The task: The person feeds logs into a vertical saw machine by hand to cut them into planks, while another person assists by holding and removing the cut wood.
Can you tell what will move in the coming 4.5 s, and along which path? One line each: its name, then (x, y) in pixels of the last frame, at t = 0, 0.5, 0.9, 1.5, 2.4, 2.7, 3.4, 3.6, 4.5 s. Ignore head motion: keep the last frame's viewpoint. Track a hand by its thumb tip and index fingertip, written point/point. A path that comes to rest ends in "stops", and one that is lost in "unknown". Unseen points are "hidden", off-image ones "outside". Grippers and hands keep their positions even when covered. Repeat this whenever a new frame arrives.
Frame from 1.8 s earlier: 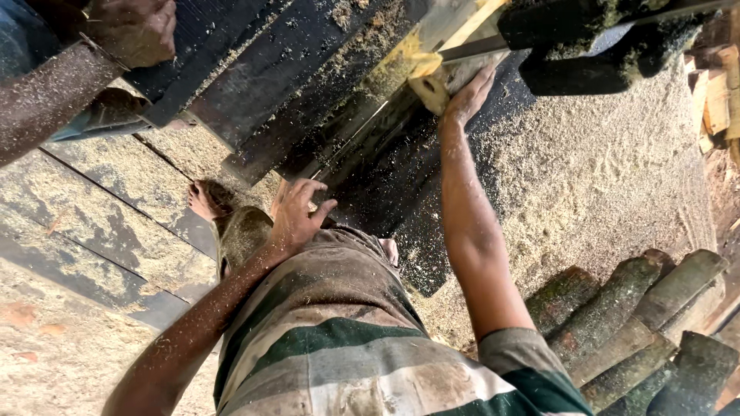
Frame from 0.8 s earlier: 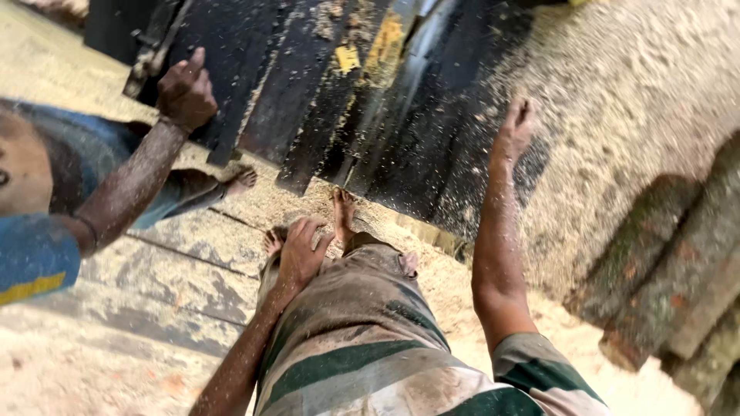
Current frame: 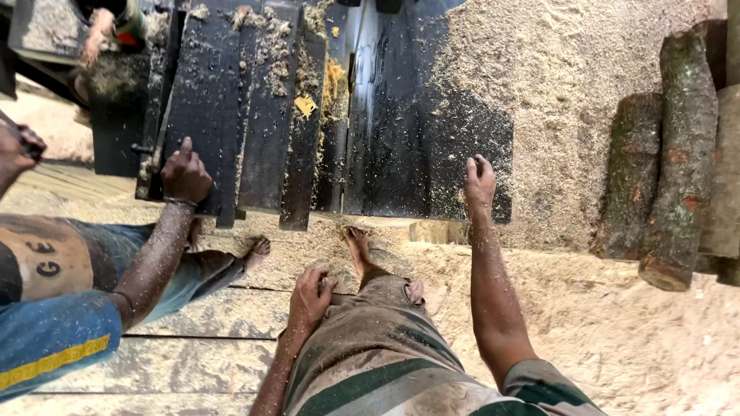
sawn log with yellow cut face: hidden (446, 10) (446, 10) (399, 179) (391, 124) (397, 91) (399, 34) (396, 24) (402, 3)
left hand: (334, 282)/(326, 273) (329, 283)/(322, 275) (327, 289)/(320, 279) (390, 304)/(378, 282) (396, 244)/(354, 208) (408, 212)/(370, 182) (395, 115)/(353, 106) (395, 103)/(354, 94) (381, 172)/(359, 162)
right hand: (473, 162)/(477, 158) (467, 142)/(474, 136) (441, 135)/(480, 119) (371, 265)/(418, 231) (373, 208)/(415, 171) (378, 162)/(419, 124) (395, 50)/(415, 34) (397, 36)/(417, 21) outside

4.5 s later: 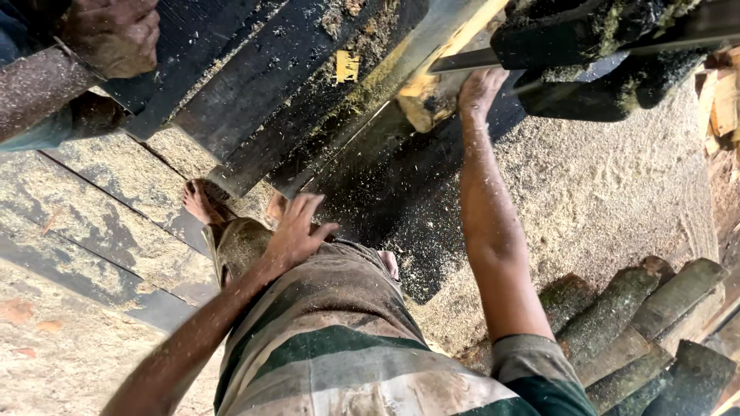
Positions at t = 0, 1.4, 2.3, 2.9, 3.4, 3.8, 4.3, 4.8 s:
sawn log with yellow cut face: (451, 64) (413, 222) (382, 144) (411, 76) (397, 107) (407, 76) (427, 45) (469, 35)
left hand: (336, 226)/(320, 195) (321, 302)/(308, 270) (290, 235)/(265, 212) (352, 172)/(347, 97) (287, 182)/(312, 161) (303, 155)/(330, 129) (360, 66)/(391, 44) (361, 116)/(367, 87)
right hand: (483, 55)/(502, 42) (372, 237)/(426, 237) (322, 167)/(384, 176) (356, 90)/(411, 111) (305, 180)/(333, 173) (343, 154)/(355, 144) (403, 117)/(409, 105) (406, 220)/(422, 209)

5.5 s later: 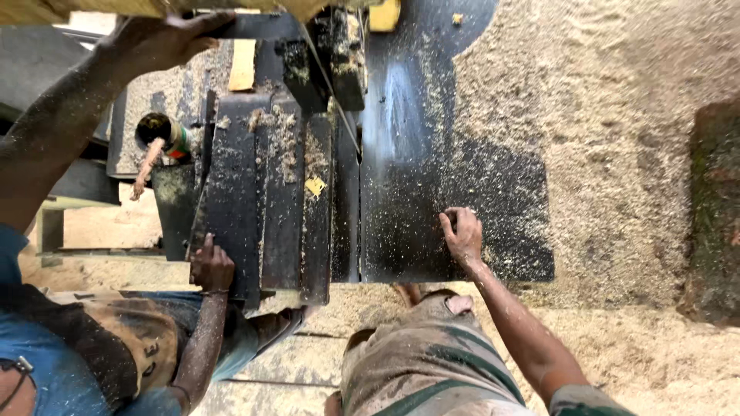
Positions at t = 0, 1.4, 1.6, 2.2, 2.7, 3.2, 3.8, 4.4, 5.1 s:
sawn log with yellow cut face: (384, 15) (376, 278) (355, 247) (345, 175) hidden hidden hidden hidden hidden
long bark log with orange marks: (389, 266) (389, 266) (389, 266) (389, 266) (389, 266) (389, 266) (700, 165) (613, 105) (588, 161)
right hand: (443, 214)/(450, 211) (364, 352)/(383, 321) (354, 316)/(369, 288) (388, 281)/(394, 257) (501, 317)/(510, 310) (655, 321)/(661, 328) (591, 258)/(653, 262) (532, 201)/(580, 183) (536, 226)/(533, 225)

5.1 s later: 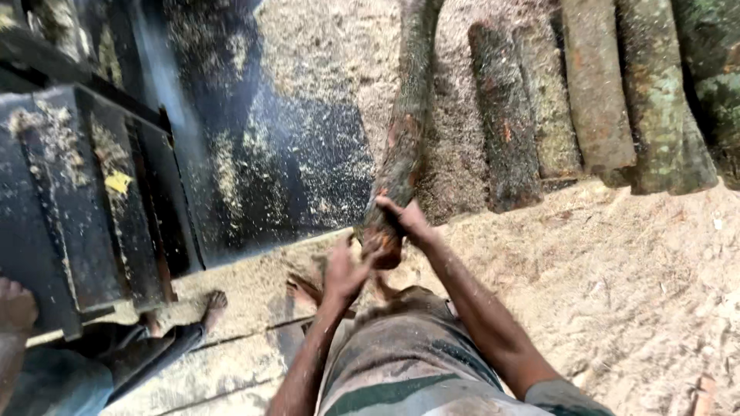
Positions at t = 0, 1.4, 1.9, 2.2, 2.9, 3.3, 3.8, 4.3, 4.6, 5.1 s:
long bark log with orange marks: (405, 127) (338, 173) (299, 248) (289, 228) (260, 167) (254, 141) (242, 100) (243, 83) (248, 75) outside
left hand: (375, 259)/(347, 237) (409, 288)/(405, 276) (377, 384)/(349, 344) (365, 364)/(347, 329) (335, 293)/(330, 267) (331, 252)/(320, 235) (308, 186)/(293, 185) (290, 132)/(272, 143) (269, 217)/(262, 212) (307, 353)/(305, 361)
right hand: (381, 202)/(392, 195) (369, 266)/(393, 207) (340, 362)/(364, 300) (329, 339)/(353, 283) (309, 271)/(330, 213) (289, 236)/(310, 176) (262, 170)/(290, 116) (299, 131)/(305, 114) (284, 94)/(292, 77) (291, 94)/(292, 53)

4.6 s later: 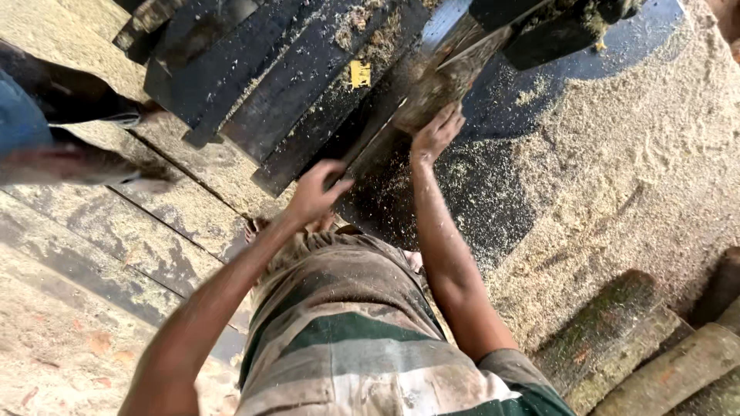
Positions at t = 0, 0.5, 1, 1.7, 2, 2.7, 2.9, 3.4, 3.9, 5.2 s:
long bark log with orange marks: (449, 72) (528, 49) (528, 49) (344, 263) (337, 260) (352, 218) (360, 201) (386, 144) (402, 134) (470, 145)
left hand: (349, 187)/(341, 170) (234, 286)/(221, 288) (192, 265)/(174, 255) (266, 375)/(265, 323) (257, 373)/(254, 322) (279, 329)/(259, 278) (292, 310)/(273, 260) (346, 234)/(323, 187) (385, 187)/(359, 138) (213, 268)/(215, 263)
right hand: (447, 112)/(460, 103) (457, 126)/(494, 108) (477, 252)/(495, 259) (294, 297)/(344, 292) (292, 310)/(332, 297) (312, 274)/(345, 264) (326, 253)/(356, 244) (378, 175)/(406, 170) (411, 159)/(427, 149) (342, 232)/(339, 213)

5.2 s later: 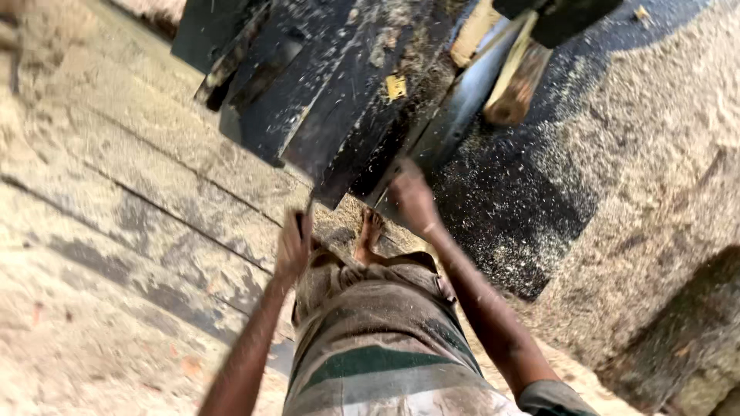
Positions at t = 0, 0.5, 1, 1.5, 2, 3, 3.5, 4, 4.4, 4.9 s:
long bark log with orange marks: (520, 72) (520, 72) (490, 218) (429, 222) (435, 171) (452, 104) (463, 75) (482, 66) hidden hidden
short thick mossy log: (676, 329) (676, 329) (676, 329) (676, 329) (676, 329) (676, 329) (676, 329) (574, 207) (464, 244) (420, 267)
left hand: (303, 218)/(304, 213) (361, 223)/(323, 221) (365, 287)/(355, 281) (348, 333)/(339, 318) (372, 262)/(361, 267) (391, 187)/(398, 162) (414, 126)/(416, 102) (406, 242)/(403, 227) (407, 322)/(387, 271) (366, 362)/(351, 307)
right hand: (409, 177)/(405, 163) (392, 152)/(406, 137) (455, 222)/(506, 223) (378, 257)/(423, 256) (403, 188)/(437, 190) (414, 132)/(454, 135) (518, 215)/(547, 206) (510, 226)/(573, 232) (407, 277)/(468, 267) (369, 327)/(409, 302)

